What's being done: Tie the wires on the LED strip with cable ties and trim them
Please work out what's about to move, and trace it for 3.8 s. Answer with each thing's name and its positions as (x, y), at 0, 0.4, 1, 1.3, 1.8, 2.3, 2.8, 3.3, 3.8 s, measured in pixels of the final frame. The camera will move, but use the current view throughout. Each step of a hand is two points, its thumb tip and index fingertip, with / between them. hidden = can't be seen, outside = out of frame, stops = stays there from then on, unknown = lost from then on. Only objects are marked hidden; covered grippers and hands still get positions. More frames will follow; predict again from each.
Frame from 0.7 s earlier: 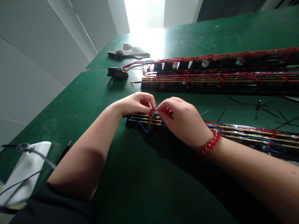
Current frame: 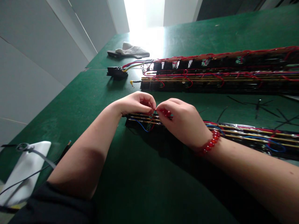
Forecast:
left hand: (151, 113)/(153, 109) (157, 114)/(156, 112) (154, 115)/(154, 112) (153, 115)/(154, 113) (151, 116)/(153, 113) (154, 114)/(153, 110) stops
right hand: (160, 111)/(158, 113) (160, 110)/(159, 114) (160, 112)/(159, 115) (160, 111)/(159, 113) (163, 107)/(161, 110) (161, 106)/(160, 107) stops

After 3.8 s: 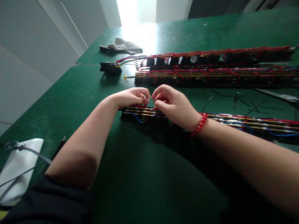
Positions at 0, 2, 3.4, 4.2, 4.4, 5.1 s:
long black LED strip with wires: (229, 123) outside outside (281, 124) (274, 122) (261, 119)
right hand: (155, 102)/(153, 100) outside outside outside outside outside

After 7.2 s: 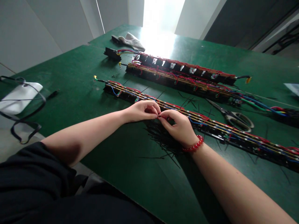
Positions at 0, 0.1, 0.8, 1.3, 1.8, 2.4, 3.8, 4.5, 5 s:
black cable tie: (158, 116) (158, 117) (161, 111) (128, 79) (124, 78) (124, 80) (121, 84) (116, 81) (114, 81)
left hand: (158, 118)/(159, 114) (158, 118)/(159, 114) (160, 112)/(160, 108) (119, 84)/(122, 83) (117, 89)/(116, 86) (119, 88)/(115, 86) (116, 90)/(119, 93) (118, 83)/(113, 79) (118, 80)/(109, 78)
right hand: (160, 118)/(159, 117) (161, 117)/(159, 117) (162, 110)/(161, 110) (135, 70)/(137, 69) (127, 69)/(128, 68) (127, 73)/(126, 71) (121, 80)/(124, 80) (116, 80)/(117, 80) (112, 83)/(115, 82)

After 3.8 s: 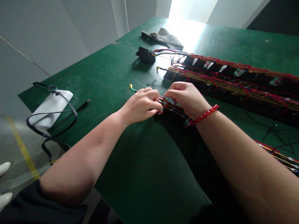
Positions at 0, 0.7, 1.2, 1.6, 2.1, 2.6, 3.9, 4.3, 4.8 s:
black cable tie: (164, 101) (162, 98) (160, 99) (160, 100) (159, 100) (160, 100) (161, 101) (160, 99) (158, 99)
left hand: (156, 107)/(159, 112) (164, 102)/(156, 95) (170, 101)/(151, 94) (168, 101)/(151, 94) (164, 104)/(151, 94) (164, 101)/(152, 93) (162, 103)/(160, 102) (162, 99)/(158, 98) (159, 99)/(156, 95)
right hand: (165, 95)/(170, 96) (163, 97)/(162, 97) (158, 103)/(159, 100) (160, 101)/(161, 99) (160, 103)/(160, 100) (159, 102)/(158, 92) (164, 95)/(162, 93) (161, 100)/(160, 99) (158, 99)/(160, 100)

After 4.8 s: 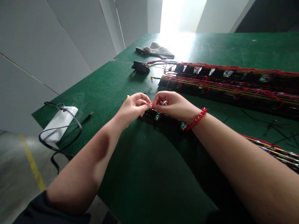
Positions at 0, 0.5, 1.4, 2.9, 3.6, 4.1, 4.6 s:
black cable tie: (151, 106) (154, 105) (153, 106) (153, 115) (152, 113) (148, 109) hidden
left hand: (153, 106)/(150, 103) (155, 108)/(152, 105) (151, 105)/(150, 106) (156, 122)/(150, 121) (154, 123)/(149, 121) (145, 112)/(136, 111) (146, 109)/(134, 112)
right hand: (151, 107)/(154, 107) (155, 106)/(155, 102) (154, 105)/(156, 103) (156, 110)/(154, 110) (158, 107)/(154, 108) (153, 104)/(154, 109) (163, 83)/(167, 89)

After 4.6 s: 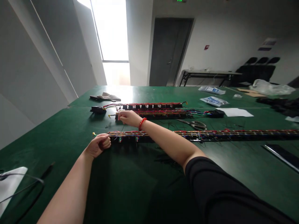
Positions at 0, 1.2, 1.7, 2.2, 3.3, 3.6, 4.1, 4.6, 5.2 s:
scissors: (194, 124) (193, 124) (187, 119) (195, 109) (137, 131) (137, 131) (135, 131) (136, 131) (138, 132)
left hand: (110, 135)/(101, 141) (90, 136)/(87, 142) (92, 135)/(87, 142) (103, 128)/(96, 137) (123, 127)/(122, 127) stops
right hand: (116, 117)/(120, 119) (192, 126)/(193, 124) (189, 123)/(189, 118) (191, 119)/(194, 109) (142, 136)/(147, 136) (141, 136)/(147, 137) (140, 135)/(145, 136) (140, 136)/(145, 135) (144, 136)/(148, 135)

